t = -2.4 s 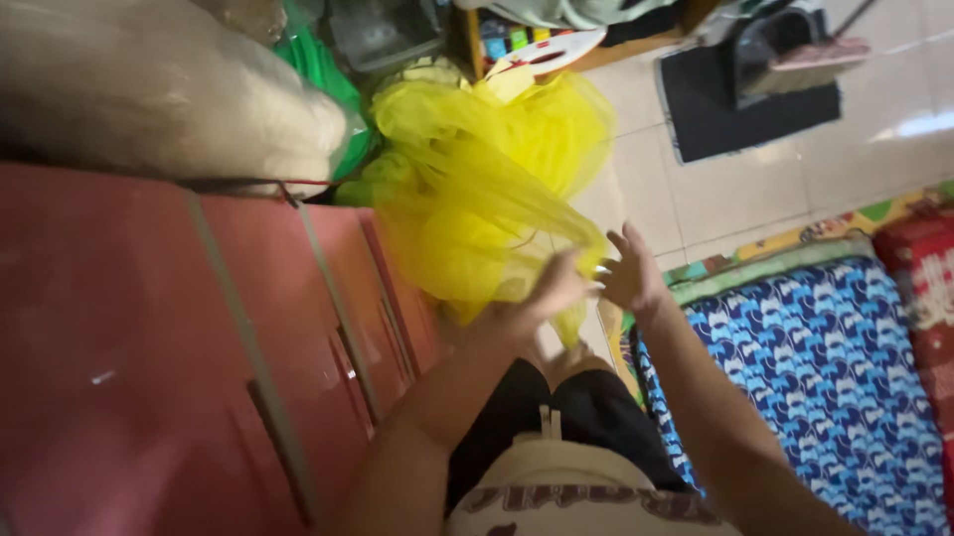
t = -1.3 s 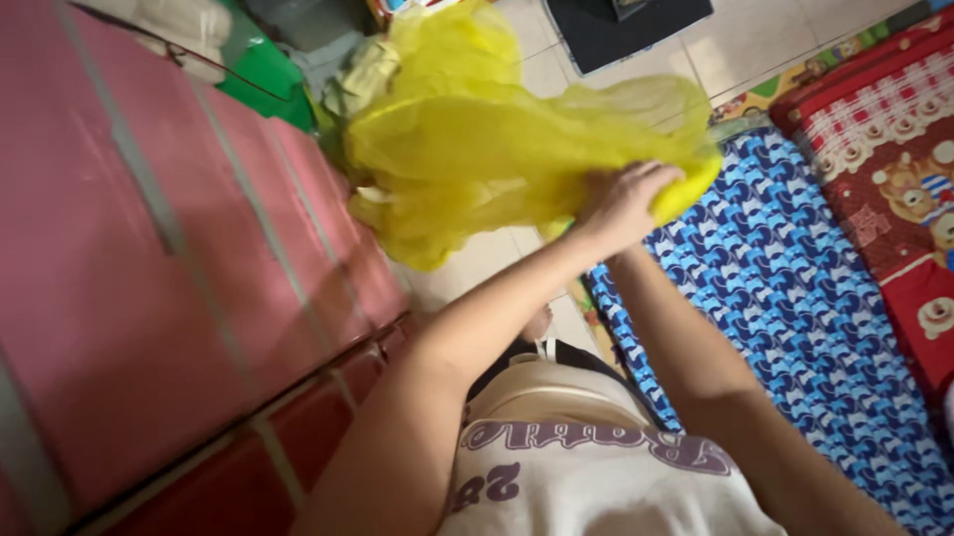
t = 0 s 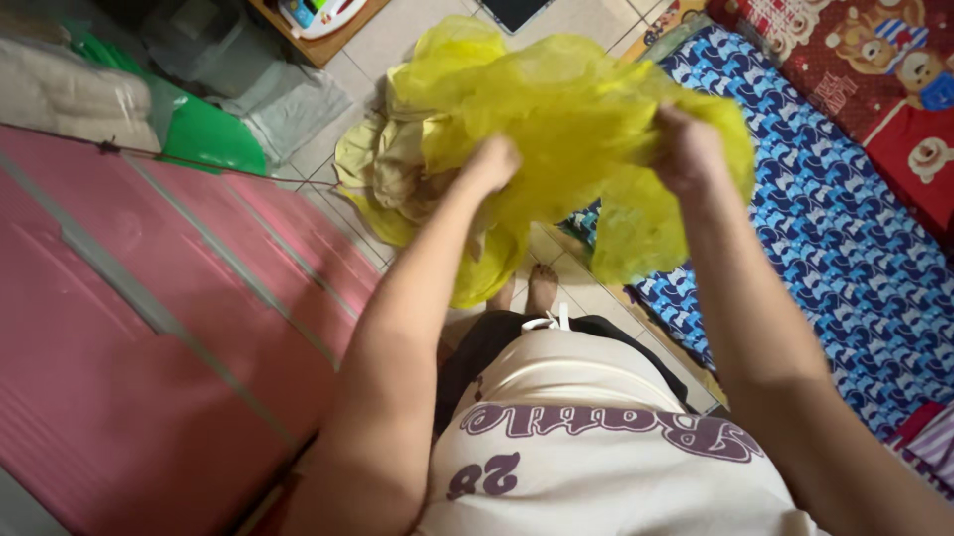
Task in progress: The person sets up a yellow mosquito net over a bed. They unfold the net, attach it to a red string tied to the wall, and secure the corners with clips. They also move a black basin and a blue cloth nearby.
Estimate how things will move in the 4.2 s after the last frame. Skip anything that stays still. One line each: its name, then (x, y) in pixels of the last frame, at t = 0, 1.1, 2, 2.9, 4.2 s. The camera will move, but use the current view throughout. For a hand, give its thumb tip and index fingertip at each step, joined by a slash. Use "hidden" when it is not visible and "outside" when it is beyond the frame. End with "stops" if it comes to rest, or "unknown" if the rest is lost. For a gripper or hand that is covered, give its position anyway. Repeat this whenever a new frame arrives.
yellow mosquito net: (544, 149) (577, 173) (591, 165) (578, 171) (569, 185)
left hand: (517, 160)/(519, 153) (645, 125)/(638, 126) (638, 256)/(647, 254) (572, 284)/(590, 235) (514, 239)/(508, 231)
right hand: (660, 101)/(646, 106) (644, 166)/(666, 122) (746, 219)/(742, 211) (668, 249)/(660, 236) (547, 194)/(555, 180)

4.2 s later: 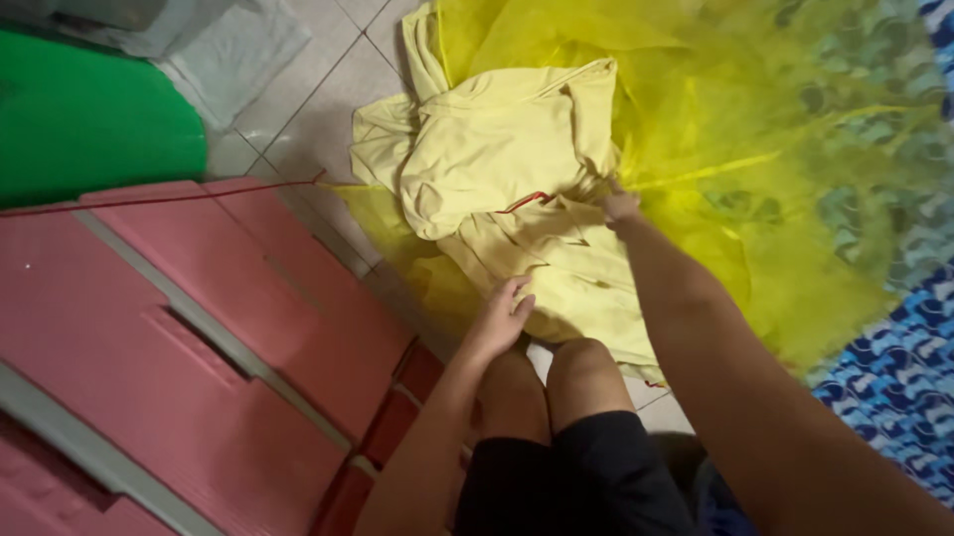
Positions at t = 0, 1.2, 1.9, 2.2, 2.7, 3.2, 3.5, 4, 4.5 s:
yellow mosquito net: (626, 179) (664, 348) (802, 322) (797, 344) (809, 264) (815, 223) (841, 219) outside hidden
left hand: (532, 298)/(525, 278) (577, 315)/(615, 273) (785, 282)/(815, 265) outside (724, 277)/(755, 254) (720, 197)/(643, 138) (719, 102)/(716, 67) outside unknown
right hand: (591, 193)/(605, 167) outside outside outside outside (788, 242)/(743, 236) outside outside unknown

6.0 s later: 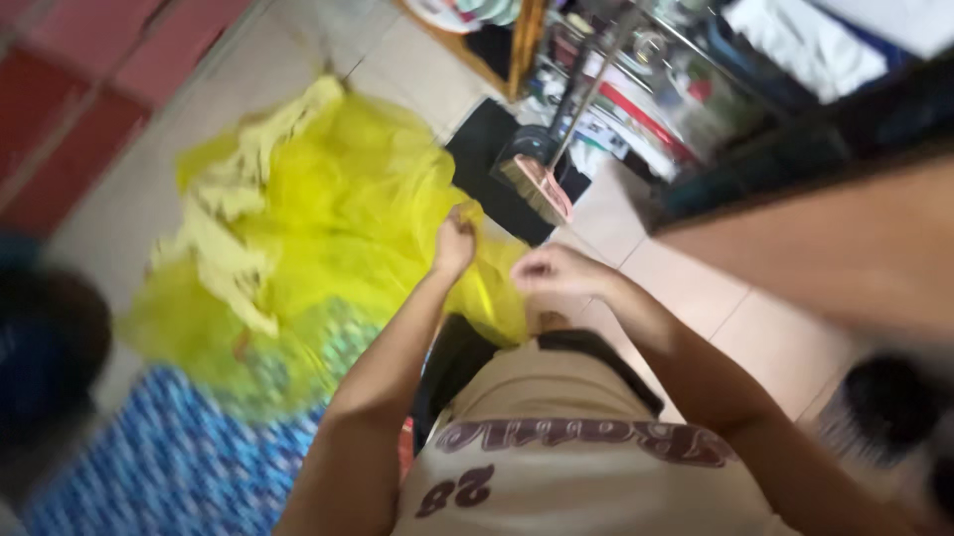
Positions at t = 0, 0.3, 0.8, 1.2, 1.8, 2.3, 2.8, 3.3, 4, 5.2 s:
yellow mosquito net: (320, 231) (365, 279) (395, 395) (390, 466) (466, 467) (586, 403) (562, 322) (597, 277) (753, 393) outside
brown wooden door: (835, 261) (835, 261) (835, 261) (835, 261) (835, 261) outside outside outside outside outside
red string: hidden hidden hidden (483, 436) (627, 431) (834, 404) (827, 295) (922, 362) outside outside
left hand: (470, 217)/(472, 205) (531, 304)/(528, 291) outside (511, 487)/(486, 461) (653, 468)/(614, 447) (881, 316)/(855, 315) (861, 244)/(836, 264) outside outside outside
right hand: (525, 280)/(518, 273) (515, 271)/(501, 249) (465, 274)/(443, 269) (525, 489)/(506, 489) (623, 409)/(628, 398) (859, 171)/(875, 144) (886, 245)/(898, 224) (835, 468)/(852, 453) outside outside

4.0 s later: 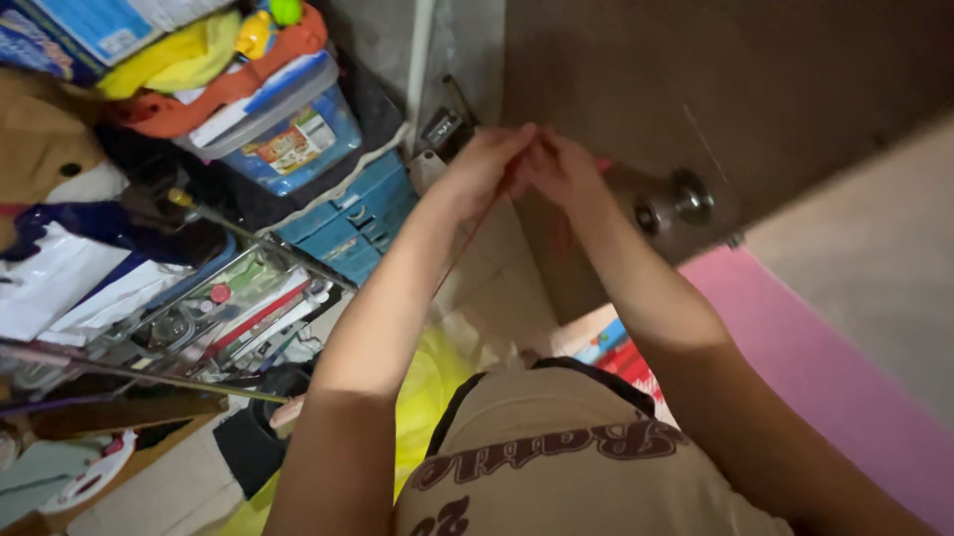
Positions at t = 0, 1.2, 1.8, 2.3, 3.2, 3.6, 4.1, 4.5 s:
yellow mosquito net: (425, 395) (413, 241) (293, 206) (325, 179) (322, 155) (323, 144) (326, 150) (322, 180)
red string: (499, 201) outside outside outside outside outside outside outside
left hand: (525, 129)/(534, 153) outside outside outside outside outside outside outside
right hand: (548, 127)/(529, 125) outside outside outside stops

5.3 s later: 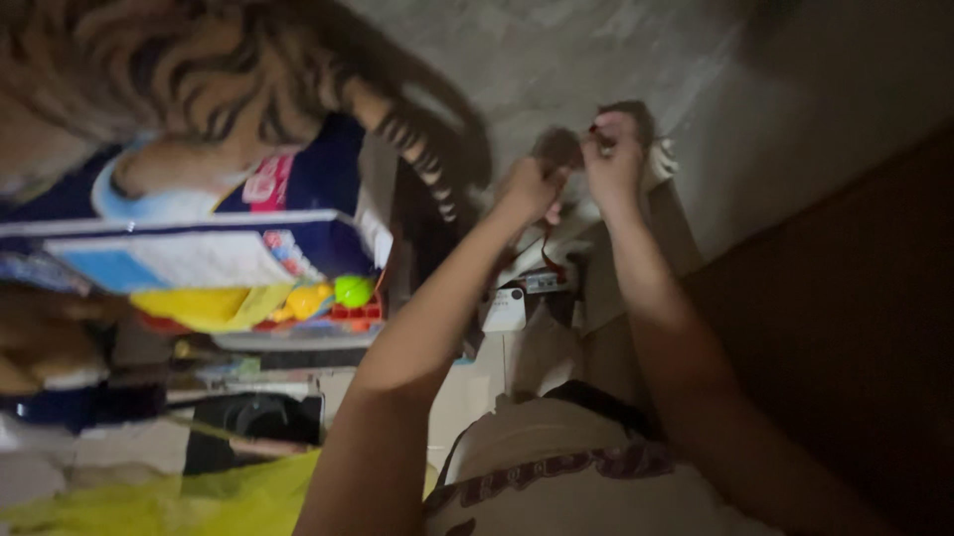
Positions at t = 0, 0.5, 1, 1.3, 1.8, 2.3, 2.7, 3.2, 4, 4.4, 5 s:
yellow mosquito net: (209, 506) outside outside outside outside outside outside outside outside outside outside
red string: (563, 201) (490, 262) (314, 525) outside outside hidden hidden hidden hidden hidden hidden
left hand: (568, 170)/(564, 186) (422, 347)/(416, 358) outside outside outside outside outside outside outside outside outside
right hand: (589, 134)/(596, 126) (401, 310)/(427, 312) outside/(295, 530) outside outside outside outside outside outside outside outside

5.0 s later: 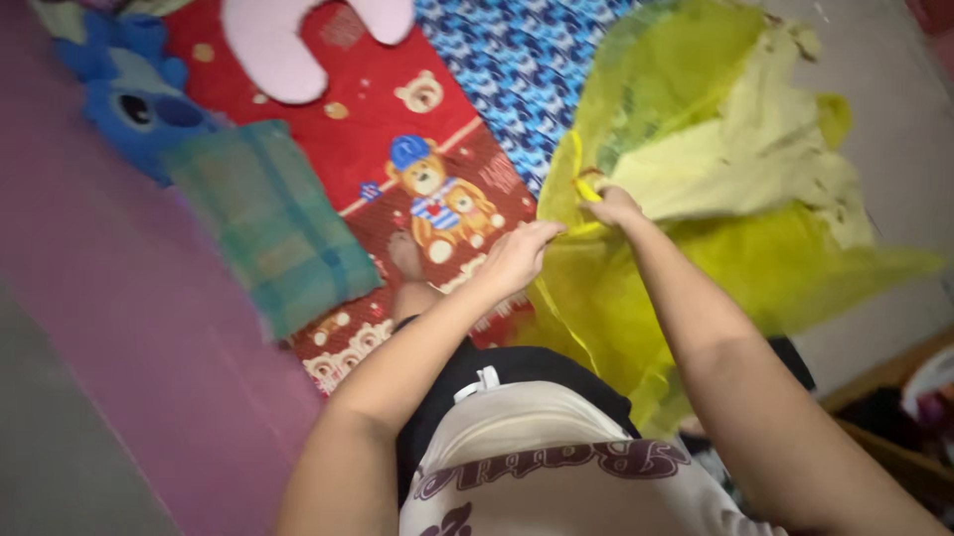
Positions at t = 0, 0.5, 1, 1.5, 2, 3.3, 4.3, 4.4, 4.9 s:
yellow mosquito net: (708, 208) (509, 71) outside outside outside outside outside outside outside
red string: (590, 173) outside outside outside outside outside outside outside outside
left hand: (541, 241)/(559, 227) (349, 110)/(350, 106) outside outside outside outside outside outside outside
right hand: (581, 195)/(605, 190) outside outside outside outside outside outside outside outside

